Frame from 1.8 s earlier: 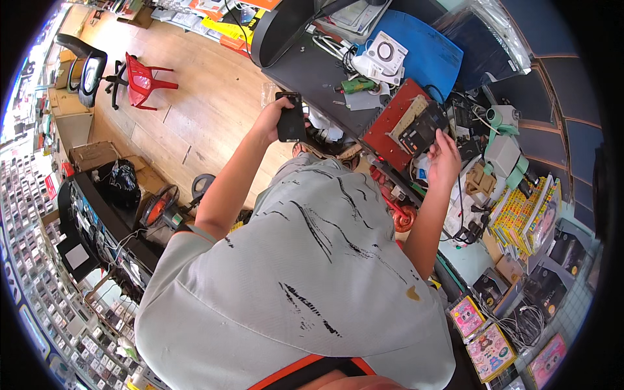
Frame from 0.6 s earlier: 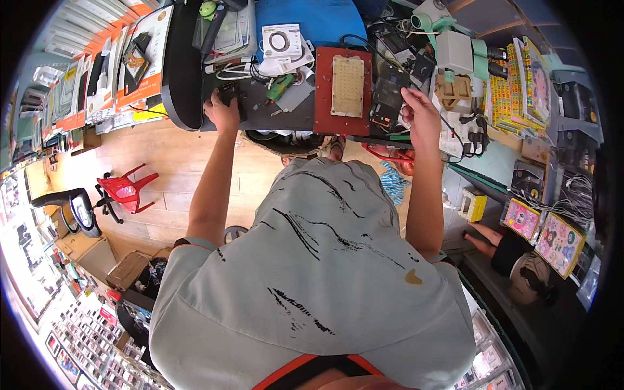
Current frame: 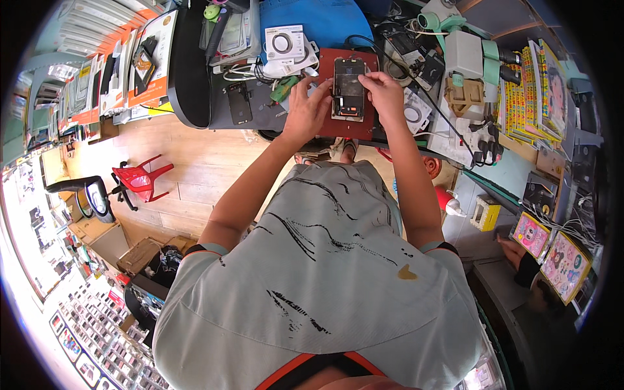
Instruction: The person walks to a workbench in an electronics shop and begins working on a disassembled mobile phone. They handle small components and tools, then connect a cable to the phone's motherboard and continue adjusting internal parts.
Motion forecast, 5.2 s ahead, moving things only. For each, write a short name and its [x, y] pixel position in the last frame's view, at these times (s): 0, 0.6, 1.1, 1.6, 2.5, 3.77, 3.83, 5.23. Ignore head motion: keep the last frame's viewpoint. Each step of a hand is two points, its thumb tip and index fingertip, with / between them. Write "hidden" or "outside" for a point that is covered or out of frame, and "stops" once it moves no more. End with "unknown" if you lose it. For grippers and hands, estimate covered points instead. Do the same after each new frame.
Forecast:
left hand: [330, 100]/[330, 79] [340, 112]/[337, 82] [344, 110]/[341, 75] [344, 101]/[354, 83] [422, 191]/[430, 182] [330, 265]/[329, 256] [331, 265]/[327, 257] [288, 97]/[273, 85]
right hand: [360, 77]/[362, 78] [360, 80]/[368, 81] [396, 109]/[400, 115] [387, 145]/[389, 150] [329, 191]/[334, 186] [268, 230]/[272, 229] [264, 229]/[268, 228] [313, 235]/[305, 239]

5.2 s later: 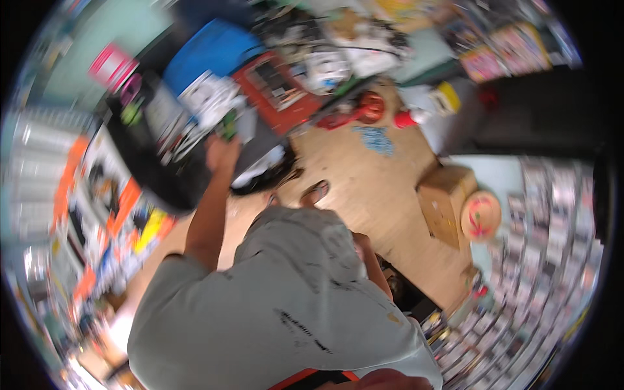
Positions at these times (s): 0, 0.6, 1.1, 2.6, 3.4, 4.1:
green handheld tool: [229, 124] [229, 124] [219, 141] [225, 144] stops
small round metal magnifier: hidden hidden [238, 111] hidden [232, 143] [179, 74]
left hand: [237, 137]/[219, 139] [234, 141]/[219, 148] [227, 148]/[212, 155] [248, 114]/[237, 109] [228, 133]/[229, 133] [176, 62]/[188, 68]
right hand: [349, 229]/[346, 238] [344, 228]/[343, 234] [366, 203]/[364, 211] [362, 222]/[359, 229] [354, 220]/[355, 224] [359, 146]/[353, 153]

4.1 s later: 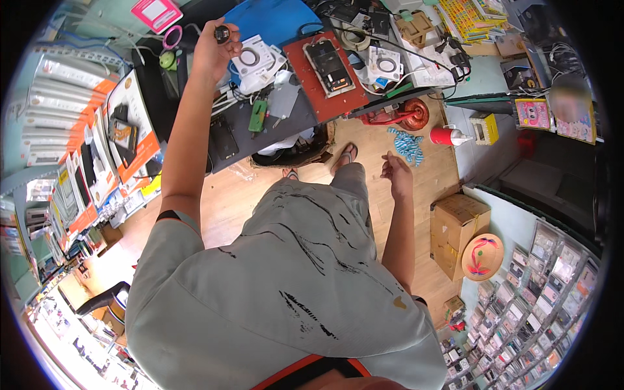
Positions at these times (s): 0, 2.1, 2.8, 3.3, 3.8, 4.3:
small round metal magnifier: [222, 34] hidden [395, 146] [238, 288] [235, 317] outside
right hand: [390, 153]/[383, 158] [386, 106]/[376, 108] [354, 159]/[352, 157] [334, 159]/[334, 154] [358, 118]/[360, 110] [304, 210]/[299, 201]

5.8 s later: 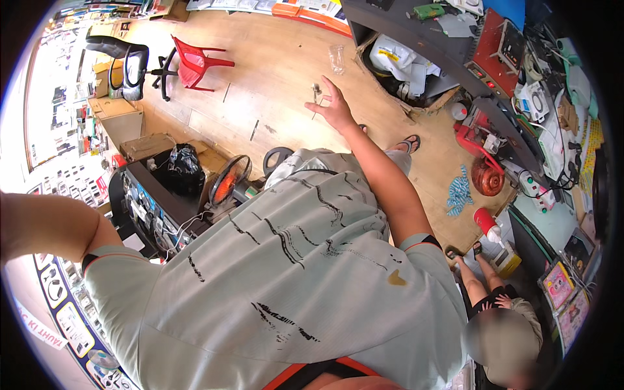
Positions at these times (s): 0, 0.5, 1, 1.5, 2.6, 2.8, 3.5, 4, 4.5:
small round metal magnifier: hidden hidden [353, 127] [371, 110] [476, 111] [483, 109] [491, 83] [491, 73] [491, 74]
small black circuit board: hidden [360, 96] [398, 127] [407, 117] [509, 111] [511, 109] [516, 86] [517, 83] [514, 87]
small white cotton wad: hidden [351, 106] [385, 139] [390, 113] [492, 113] [497, 108] [507, 93] [507, 82] hidden
right hand: [306, 107]/[320, 79] [356, 105]/[356, 105] [400, 137]/[400, 127] [452, 158]/[477, 154] [509, 132]/[514, 129] [515, 129]/[518, 128] [520, 101]/[522, 99] stops

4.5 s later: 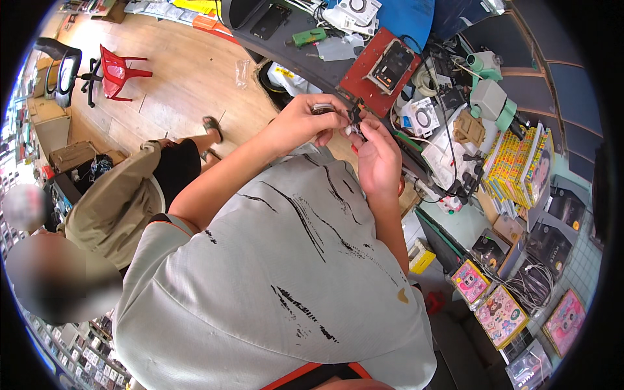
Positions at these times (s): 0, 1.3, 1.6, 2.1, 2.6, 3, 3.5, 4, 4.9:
small round metal magnifier: [323, 108] [316, 115] [314, 111] [305, 107] [304, 111] [309, 113] [308, 105] [289, 91] [295, 102]
small black circuit board: [355, 116] [349, 120] [344, 118] [345, 113] [339, 120] [341, 117] [338, 114] [325, 99] [329, 107]
small white cotton wad: hidden [331, 123] [328, 119] [319, 113] hidden hidden hidden [316, 103] [309, 108]
left hand: [343, 123]/[346, 121] [337, 132]/[339, 126] [333, 128]/[336, 120] [329, 123]/[333, 115] [326, 125]/[330, 118] [329, 130]/[332, 124] [325, 119]/[329, 116] [308, 92]/[313, 93] [320, 115]/[324, 105]
right hand: [368, 127]/[362, 124] [360, 131]/[354, 128] [355, 130]/[348, 127] [354, 129]/[349, 127] [350, 130]/[344, 128] [355, 127]/[349, 124] [354, 122]/[347, 120] [356, 123]/[359, 111] [331, 124]/[340, 106]

